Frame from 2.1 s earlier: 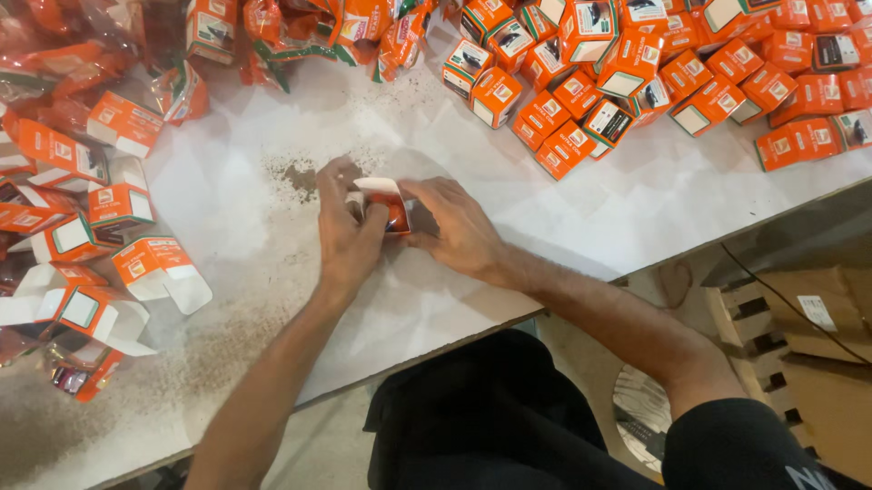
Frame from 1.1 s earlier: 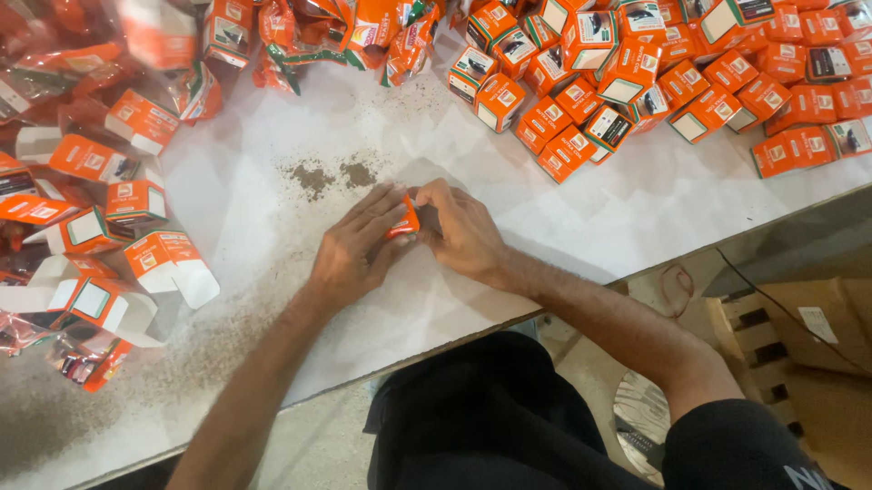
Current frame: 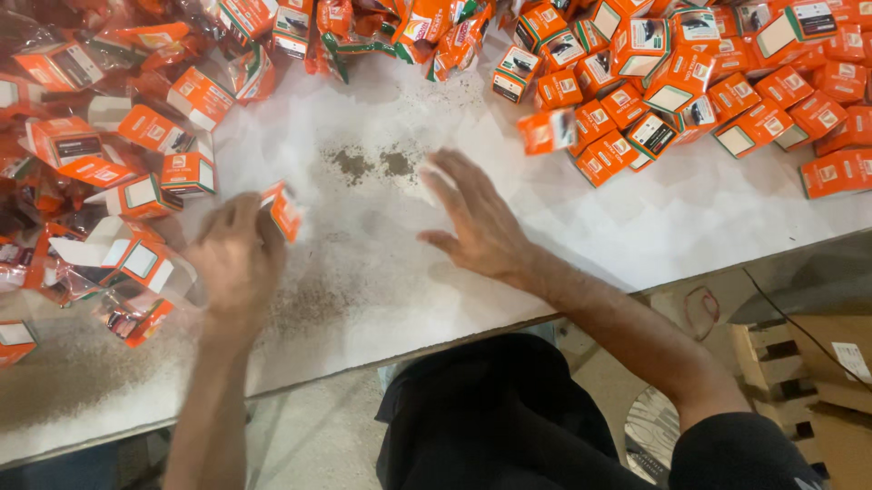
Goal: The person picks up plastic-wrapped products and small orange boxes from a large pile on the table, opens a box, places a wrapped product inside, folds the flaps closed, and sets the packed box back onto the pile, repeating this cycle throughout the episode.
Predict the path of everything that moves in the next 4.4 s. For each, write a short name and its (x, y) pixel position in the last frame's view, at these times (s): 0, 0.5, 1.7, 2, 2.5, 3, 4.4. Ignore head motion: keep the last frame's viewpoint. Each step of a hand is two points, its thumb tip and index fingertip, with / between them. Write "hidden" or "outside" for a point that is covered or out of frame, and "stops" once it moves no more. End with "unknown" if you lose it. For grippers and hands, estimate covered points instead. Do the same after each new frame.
small orange box: (548, 131) (523, 147) stops
small orange box: (279, 212) (443, 182) (436, 202) (426, 209) (420, 208) (427, 215) (417, 216)
plastic-wrapped product: hidden (306, 20) (443, 210) (439, 212) (426, 213) hidden hidden
left hand: (258, 216)/(260, 208) (359, 44)/outside (457, 238)/(443, 226) (430, 212)/(429, 198) (423, 205)/(427, 183) (427, 208)/(421, 206) (414, 213)/(422, 198)
right hand: (423, 238)/(428, 168) (443, 211)/(458, 151) (463, 231)/(443, 187) (444, 238)/(435, 189) (443, 236)/(432, 194) (443, 237)/(447, 195) (440, 244)/(427, 205)

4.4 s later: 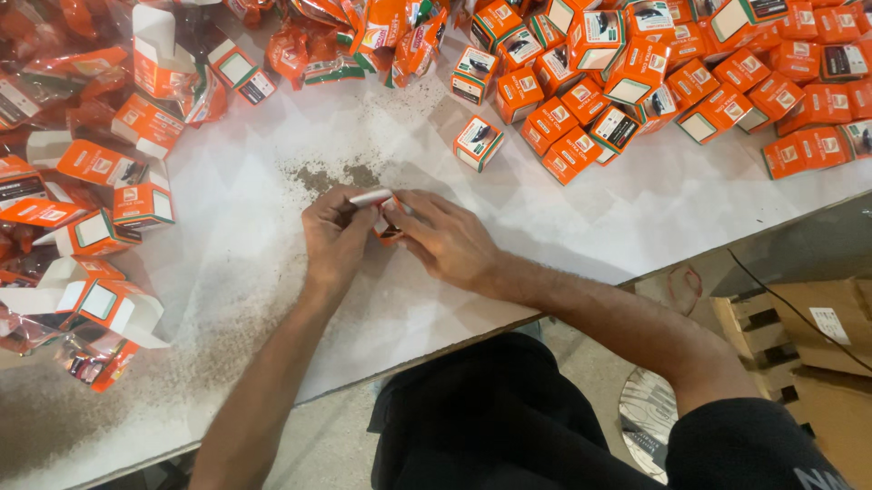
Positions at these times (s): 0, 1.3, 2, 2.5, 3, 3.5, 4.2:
small orange box: (477, 142) (487, 161) (520, 132) stops
small orange box: (380, 216) (561, 148) (586, 129) (578, 131) stops
small orange box: (240, 72) (240, 72) (240, 72) (389, 156) (373, 167) (385, 186) (371, 185)
plastic-wrapped product: (287, 52) (287, 52) (287, 52) (287, 52) (300, 89) (356, 193) (372, 195)
left hand: (376, 214)/(383, 198) (448, 230)/(417, 148) (386, 96)/(353, 25) (374, 197)/(378, 137) (292, 115)/(302, 89) (354, 206)/(354, 193) (384, 205)/(367, 175)
right hand: (405, 244)/(386, 206) (480, 187)/(490, 135) (565, 157)/(575, 109) (386, 195)/(401, 118) (396, 200)/(385, 147) (390, 214)/(381, 161) (389, 214)/(382, 168)

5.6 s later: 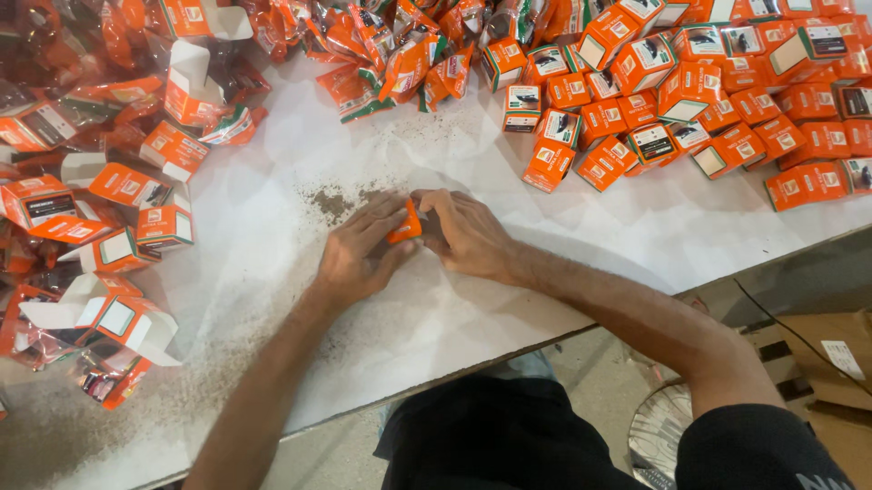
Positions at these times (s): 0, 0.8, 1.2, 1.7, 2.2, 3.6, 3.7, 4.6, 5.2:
small orange box: (405, 222) (526, 80) (558, 41) stops
small orange box: (192, 90) (185, 83) (394, 145) (420, 196) (410, 205) (411, 221) (412, 222) (520, 93) (520, 93)
small orange box: (163, 225) (163, 225) (163, 225) (163, 225) (163, 225) (163, 225) (163, 225) (167, 230) (414, 198)
plastic-wrapped product: (354, 90) (354, 90) (354, 90) (358, 109) (411, 211) hidden hidden hidden hidden
left hand: (410, 248)/(403, 217) (209, 109)/(166, 71) (383, 157)/(382, 121) (371, 138)/(352, 106) (424, 231)/(408, 200) (414, 240)/(404, 210) (413, 246)/(403, 215) (196, 227)/(158, 208) (255, 148)/(243, 115)
right hand: (425, 237)/(423, 204) (441, 179)/(463, 127) (413, 212)/(435, 142) (428, 228)/(425, 176) (417, 235)/(414, 196) (424, 240)/(426, 201) (424, 239)/(430, 198) (417, 216)/(425, 168) (420, 230)/(420, 168)

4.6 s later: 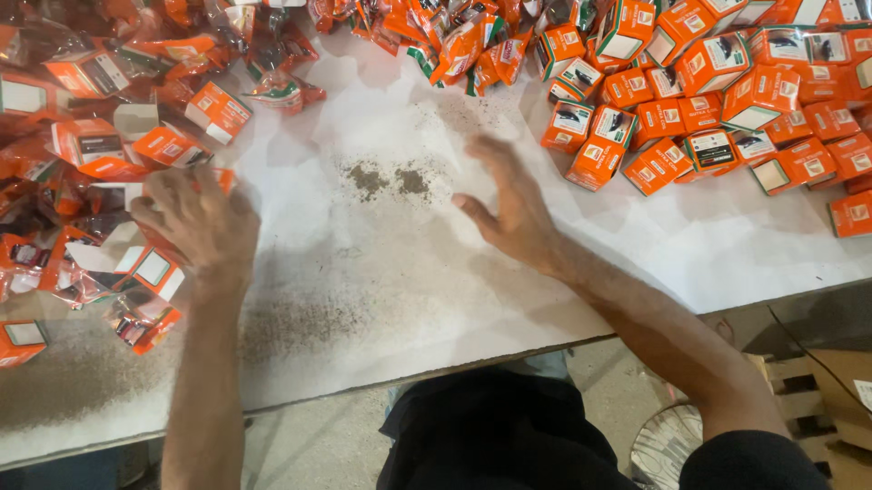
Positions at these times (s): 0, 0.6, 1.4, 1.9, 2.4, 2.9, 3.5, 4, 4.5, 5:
small orange box: (207, 186) (453, 181) (444, 198) (439, 196) (438, 196) (437, 201) (447, 204) (614, 60) (663, 66) (663, 66)
small orange box: hidden hidden hidden (414, 72) (414, 72) (414, 72) (414, 72) (414, 72) (484, 163) (461, 182)
plastic-wrapped product: (282, 93) (290, 86) (447, 204) (447, 200) (447, 201) hidden hidden hidden hidden hidden
plastic-wrapped product: hidden hidden hidden hidden (502, 62) (502, 62) (502, 62) (502, 62) (507, 55) (385, 141)
left hand: (234, 187)/(200, 165) (297, 115)/(289, 81) (435, 205)/(441, 183) (444, 191)/(445, 174) (436, 196)/(432, 181) (439, 190)/(446, 191) (448, 228)/(443, 213) (354, 110)/(366, 64) (495, 80)/(516, 31) (397, 152)/(367, 129)
right hand: (454, 199)/(468, 150) (454, 214)/(462, 151) (448, 231)/(449, 179) (444, 232)/(448, 177) (449, 233)/(456, 183) (452, 230)/(455, 196) (451, 229)/(455, 191) (519, 139)/(569, 91) (463, 204)/(481, 148) (453, 228)/(460, 176)

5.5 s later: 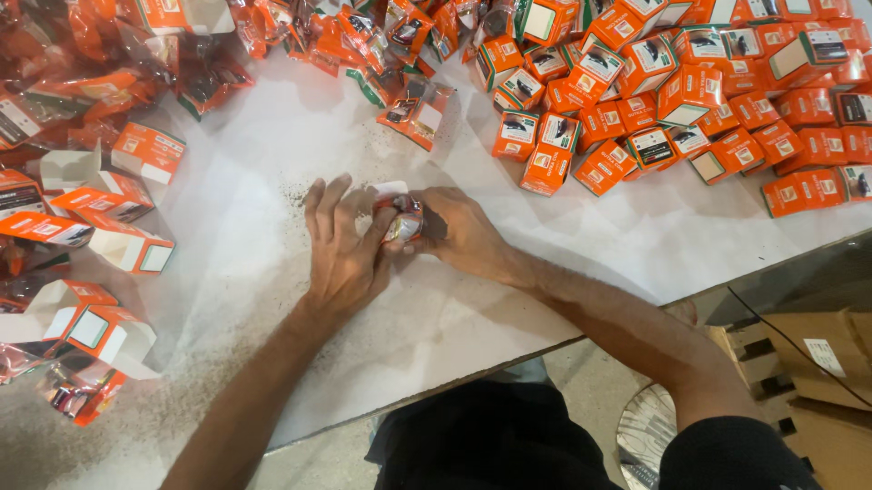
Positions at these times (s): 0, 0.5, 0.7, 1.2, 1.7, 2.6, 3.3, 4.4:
small orange box: (401, 218) (394, 216) (394, 218) (397, 221) (405, 224) (550, 83) (531, 67) (531, 67)
small orange box: (135, 249) (135, 249) (135, 249) (135, 249) (135, 249) (139, 248) (443, 192) (417, 201)
plastic-wrapped product: (417, 112) (417, 112) (417, 112) (417, 112) (417, 112) (417, 112) (421, 114) (411, 205)
left hand: (394, 240)/(393, 210) (394, 217)/(378, 181) (391, 211)/(393, 201) (384, 209)/(393, 206) (402, 243)/(401, 217) (167, 246)/(133, 230) (430, 128)/(417, 102) (422, 226)/(419, 219)
right hand: (402, 250)/(409, 203) (413, 251)/(406, 195) (413, 248)/(412, 193) (417, 245)/(407, 216) (410, 245)/(421, 210) (437, 194)/(471, 132) (441, 221)/(449, 180) (418, 244)/(420, 181)

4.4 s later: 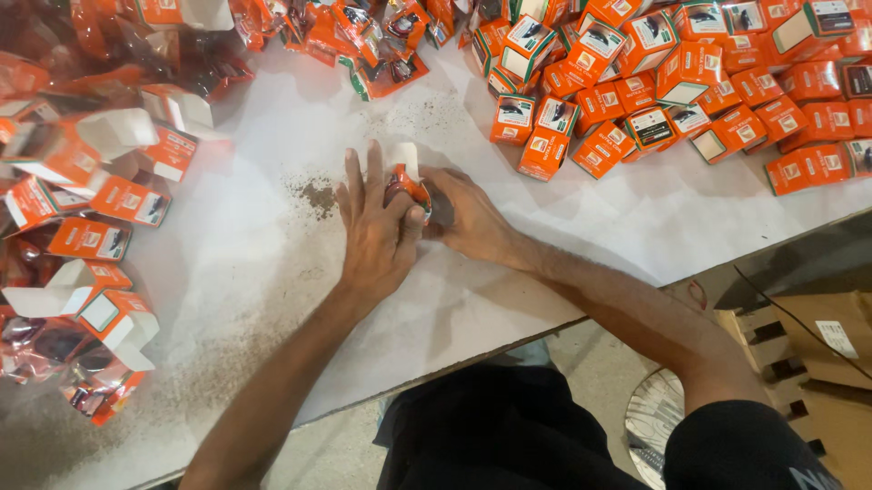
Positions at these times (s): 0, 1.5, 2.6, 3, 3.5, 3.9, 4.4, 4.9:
small orange box: (414, 188) (400, 200) (417, 214) (550, 52) hidden hidden hidden hidden
small orange box: hidden (298, 188) (298, 188) (287, 176) (447, 150) (428, 173) (423, 196) (425, 197)
plastic-wrapped product: (386, 71) (386, 71) (386, 71) (386, 71) (386, 71) (386, 88) (369, 180) (422, 201)
left hand: (420, 212)/(417, 205) (381, 199)/(398, 191) (413, 238)/(411, 217) (328, 221)/(329, 177) (406, 165)/(410, 117) (380, 113)/(386, 83) (368, 194)/(350, 179) (424, 215)/(417, 196)
right hand: (417, 230)/(417, 167) (430, 231)/(405, 190) (430, 233)/(419, 213) (487, 148)/(508, 116) (453, 165)/(460, 124) (434, 204)/(433, 155) (428, 229)/(431, 191) (424, 240)/(421, 191)

